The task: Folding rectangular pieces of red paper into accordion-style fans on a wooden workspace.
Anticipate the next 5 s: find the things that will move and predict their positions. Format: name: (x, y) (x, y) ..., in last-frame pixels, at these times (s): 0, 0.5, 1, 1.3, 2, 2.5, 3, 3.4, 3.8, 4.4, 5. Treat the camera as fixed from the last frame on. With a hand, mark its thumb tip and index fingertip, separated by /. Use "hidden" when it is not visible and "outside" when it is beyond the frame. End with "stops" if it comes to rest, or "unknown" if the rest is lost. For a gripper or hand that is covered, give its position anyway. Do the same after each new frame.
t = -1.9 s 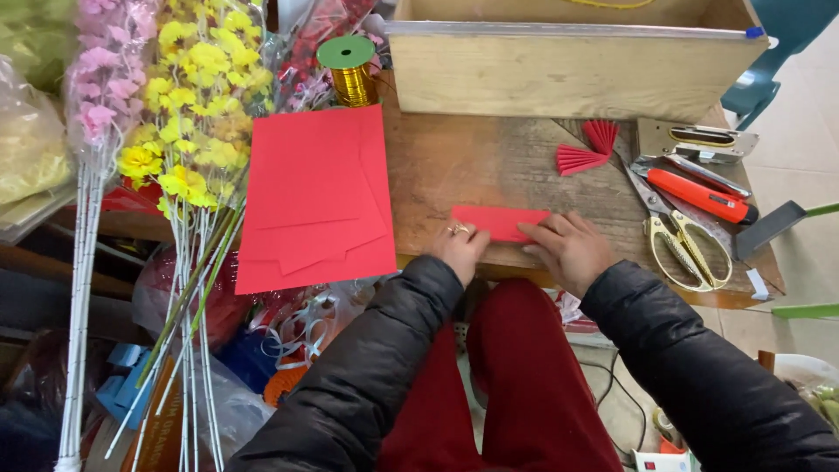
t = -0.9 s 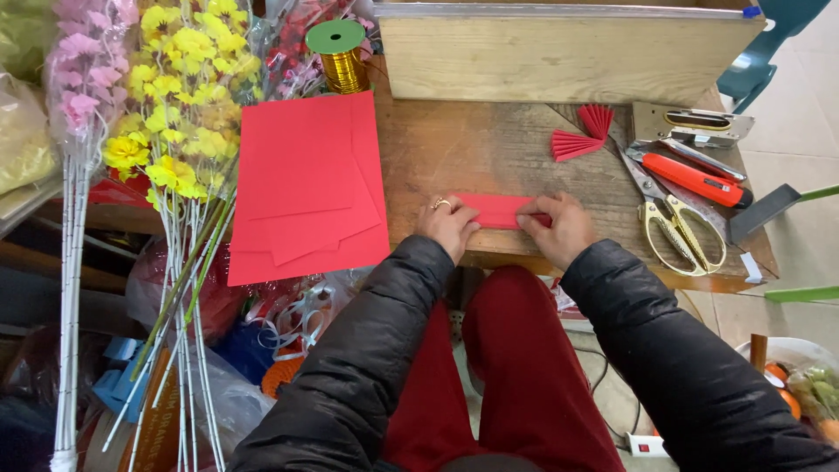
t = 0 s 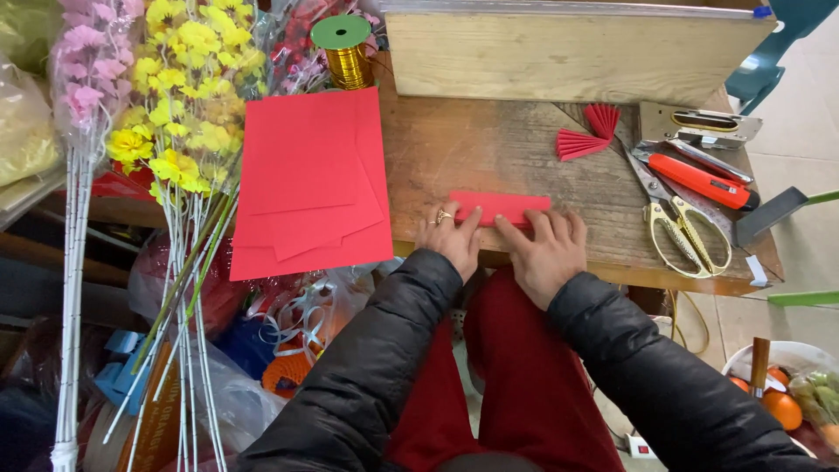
red paper strip: (499, 210) (500, 209) (499, 211) (499, 210) (501, 211) (500, 212) (496, 218) (558, 239) (516, 212) (512, 216) (508, 216)
left hand: (479, 233)/(480, 210) (486, 245)/(481, 209) (495, 248)/(490, 214) (495, 250)/(490, 215) (506, 252)/(488, 218) (537, 262)/(502, 220) (464, 260)/(460, 242) (522, 319)/(512, 295) (501, 234)/(508, 206) (500, 217)/(495, 210) (494, 223)/(495, 212)
right hand: (516, 245)/(501, 218) (515, 248)/(502, 217) (510, 240)/(511, 215) (509, 242)/(509, 215) (548, 248)/(548, 217) (551, 249)/(550, 216) (549, 286)/(556, 257) (529, 262)/(530, 260) (538, 225)/(535, 197) (527, 222)/(522, 210) (529, 219)/(529, 209)

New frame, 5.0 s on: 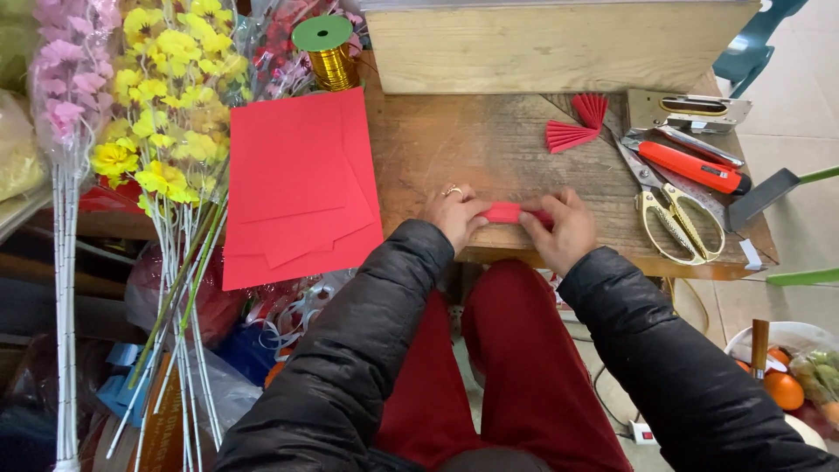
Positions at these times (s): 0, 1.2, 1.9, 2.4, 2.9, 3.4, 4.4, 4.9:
red paper strip: (502, 212) (500, 214) (502, 217) (503, 220) (531, 251) (512, 215) (501, 218) (501, 217)
left hand: (488, 220)/(490, 208) (510, 267)/(505, 215) (543, 283)/(531, 225) (470, 278)/(462, 216) (487, 284)/(486, 276) (489, 260)/(482, 218) (485, 219)/(490, 210) (488, 221)/(489, 207)
right hand: (523, 214)/(523, 205) (514, 244)/(511, 218) (557, 247)/(553, 223) (558, 248)/(554, 222) (514, 279)/(507, 285) (550, 229)/(540, 209) (515, 218)/(514, 209) (514, 213)/(515, 204)

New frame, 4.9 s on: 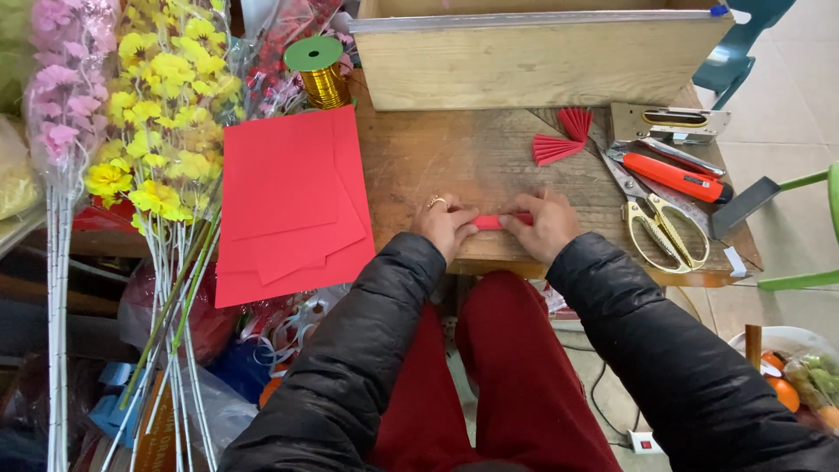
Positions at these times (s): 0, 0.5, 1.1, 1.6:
left hand: (478, 228)/(479, 213) (480, 234)/(479, 211) (482, 247)/(471, 212) (524, 260)/(499, 220)
right hand: (503, 219)/(504, 210) (486, 245)/(486, 216) (524, 243)/(520, 215) (536, 250)/(530, 216)

